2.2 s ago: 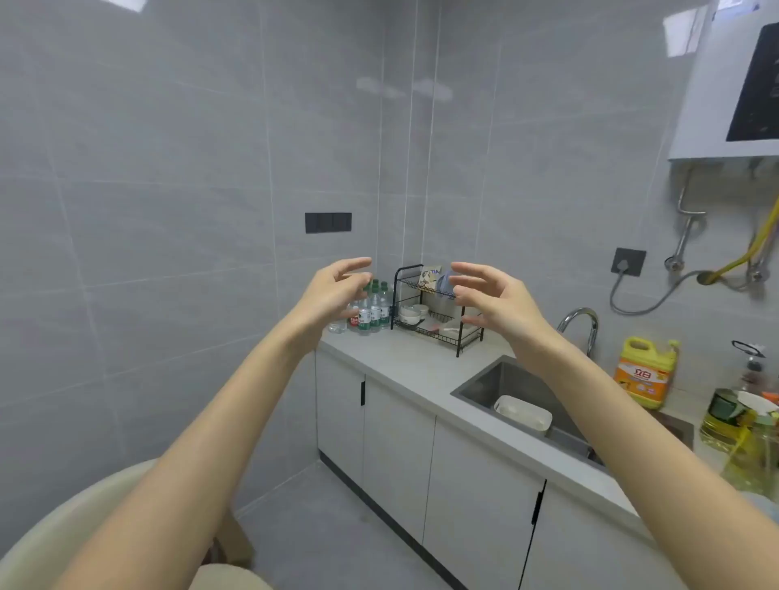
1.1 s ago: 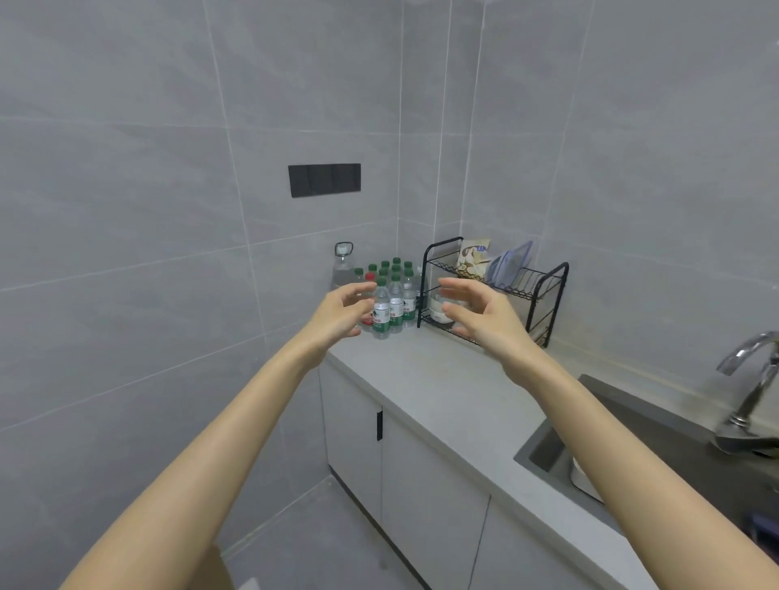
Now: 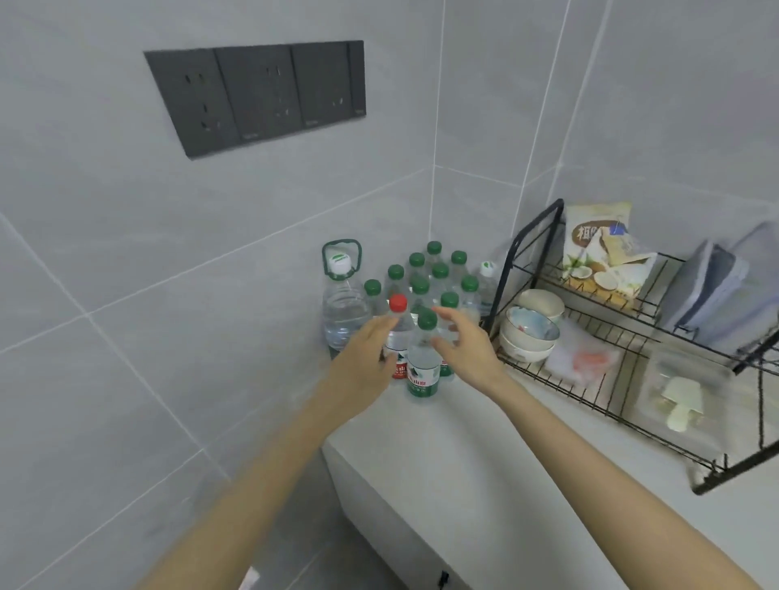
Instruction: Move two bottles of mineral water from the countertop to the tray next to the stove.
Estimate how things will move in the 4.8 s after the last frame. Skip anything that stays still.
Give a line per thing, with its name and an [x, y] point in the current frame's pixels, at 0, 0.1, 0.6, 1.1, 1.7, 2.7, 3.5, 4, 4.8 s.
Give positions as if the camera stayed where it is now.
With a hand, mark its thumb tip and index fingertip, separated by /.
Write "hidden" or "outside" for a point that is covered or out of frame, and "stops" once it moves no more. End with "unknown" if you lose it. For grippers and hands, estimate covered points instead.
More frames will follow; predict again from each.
red-capped water bottle: [397, 337] [397, 337] [403, 334] [403, 345] [473, 391] [492, 407] [565, 426] outside hidden
green-capped water bottle: [424, 354] [424, 354] [434, 365] [491, 391] [534, 408] [560, 441] [631, 466] outside hidden
left hand: [391, 351]/[396, 311] [399, 343]/[402, 300] [406, 334]/[407, 291] [409, 316]/[405, 304] [493, 368]/[490, 351] [502, 434]/[495, 381] [583, 457]/[578, 402] outside unknown
right hand: [432, 338]/[432, 308] [427, 335]/[429, 308] [436, 337]/[441, 317] [491, 361]/[497, 340] [543, 382]/[545, 356] [530, 446]/[577, 415] [602, 466]/[654, 436] outside unknown

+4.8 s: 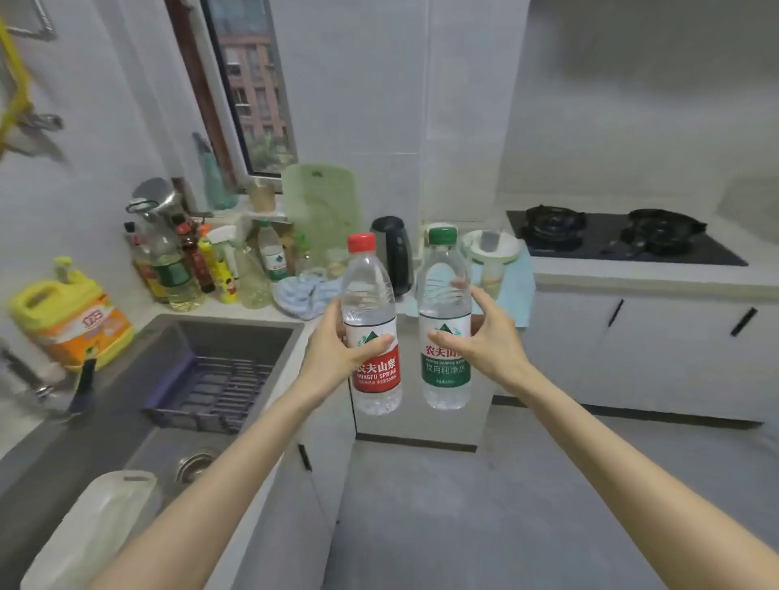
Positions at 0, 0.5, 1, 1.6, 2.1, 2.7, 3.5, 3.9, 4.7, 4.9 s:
red-capped water bottle: [370, 326] [532, 236] [643, 196] outside outside outside outside stops
green-capped water bottle: [444, 320] [599, 239] [707, 203] outside outside outside outside outside outside outside
left hand: [395, 337]/[365, 296] [550, 246]/[529, 219] [653, 206]/[644, 186] outside outside outside outside outside [772, 190]/[759, 179] [771, 190]/[759, 180]
right hand: [428, 337]/[447, 290] [582, 253]/[604, 224] [689, 214]/[716, 192] outside outside outside outside outside outside outside

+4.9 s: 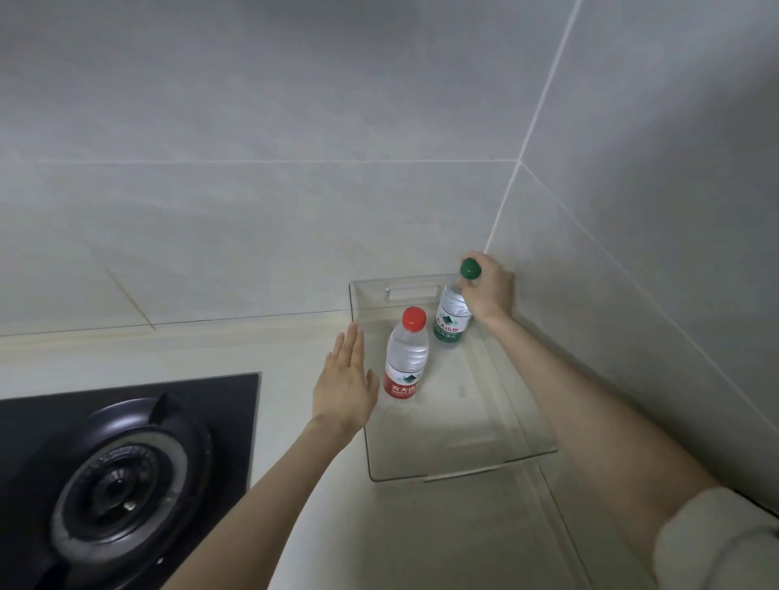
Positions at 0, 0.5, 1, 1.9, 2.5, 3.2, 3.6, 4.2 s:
red-capped water bottle: [407, 354] [407, 354] [407, 348] [421, 307] [427, 334] hidden hidden hidden
left hand: [368, 361]/[353, 323] [368, 364]/[354, 325] [367, 366]/[355, 326] [370, 364]/[356, 324] [224, 434]/[228, 393] unknown
right hand: [467, 285]/[462, 266] [464, 281]/[461, 257] [407, 324]/[407, 309] [439, 284]/[428, 253] [316, 398]/[299, 368] outside unknown

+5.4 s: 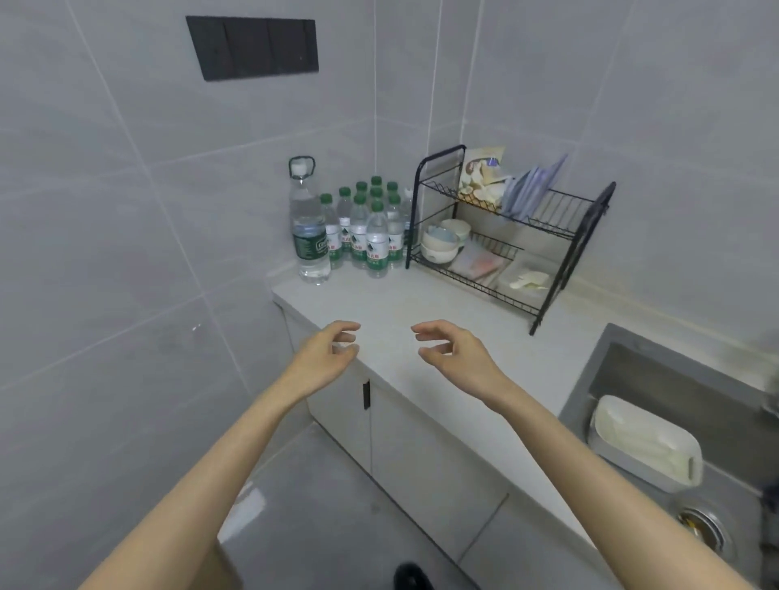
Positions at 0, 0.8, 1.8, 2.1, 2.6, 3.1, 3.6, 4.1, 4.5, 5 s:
green-capped water bottle: [377, 240] [375, 230] [411, 253] [412, 253] [430, 261] [435, 270] [442, 280] [452, 283] [460, 286] [489, 338]
green-capped water bottle: [359, 231] [359, 231] [360, 228] [366, 232] [402, 257] [406, 260] [412, 274] [420, 270] [429, 262] [466, 293]
left hand: [353, 348]/[359, 327] [350, 225]/[353, 206] [364, 207]/[363, 193] [373, 213]/[373, 203] [410, 236]/[414, 223] [409, 253]/[413, 235] [411, 278]/[412, 256] [420, 271]/[420, 253] [422, 262]/[427, 250] [443, 292]/[466, 272]
right hand: [421, 348]/[411, 330] [375, 216]/[378, 200] [410, 231]/[415, 222] [412, 231]/[415, 223] [431, 241]/[430, 228] [425, 266]/[443, 239] [422, 276]/[446, 261] [434, 272]/[462, 262] [438, 274]/[471, 262] [460, 312]/[506, 313]

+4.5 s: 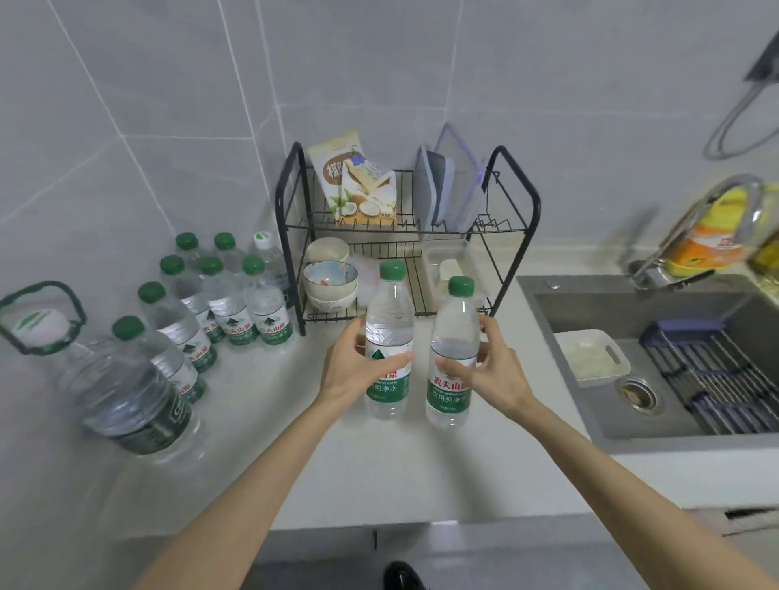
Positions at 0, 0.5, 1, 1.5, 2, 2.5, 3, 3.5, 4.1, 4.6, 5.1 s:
green-capped water bottle: [453, 352] [607, 439] outside hidden hidden hidden hidden hidden hidden hidden hidden
green-capped water bottle: [388, 339] [517, 385] outside outside hidden hidden hidden hidden hidden hidden hidden
left hand: [411, 361]/[386, 330] [540, 420]/[514, 357] outside outside unknown
right hand: [438, 363]/[463, 321] [582, 436]/[632, 400] outside unknown

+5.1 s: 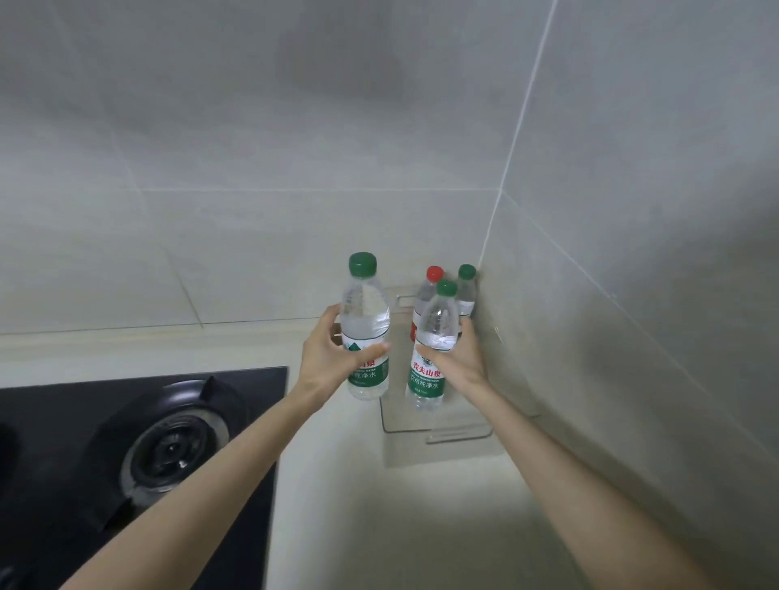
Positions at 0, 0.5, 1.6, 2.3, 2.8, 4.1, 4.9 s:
green-capped water bottle: [433, 346] [417, 365] [397, 307] stops
green-capped water bottle: [365, 326] [366, 318] [364, 316] [371, 316] [382, 316] [462, 329] [467, 342]
left hand: [388, 347]/[358, 311] [387, 346]/[359, 307] [385, 345]/[360, 303] [392, 344]/[365, 298] [400, 345]/[373, 291] [382, 373]/[372, 340] [214, 368]/[217, 334]
right hand: [413, 348]/[439, 321] [408, 383]/[421, 337] [393, 299]/[395, 289] [399, 250]/[391, 247] [379, 282]/[378, 257] [474, 307]/[476, 284] [329, 324]/[313, 295]

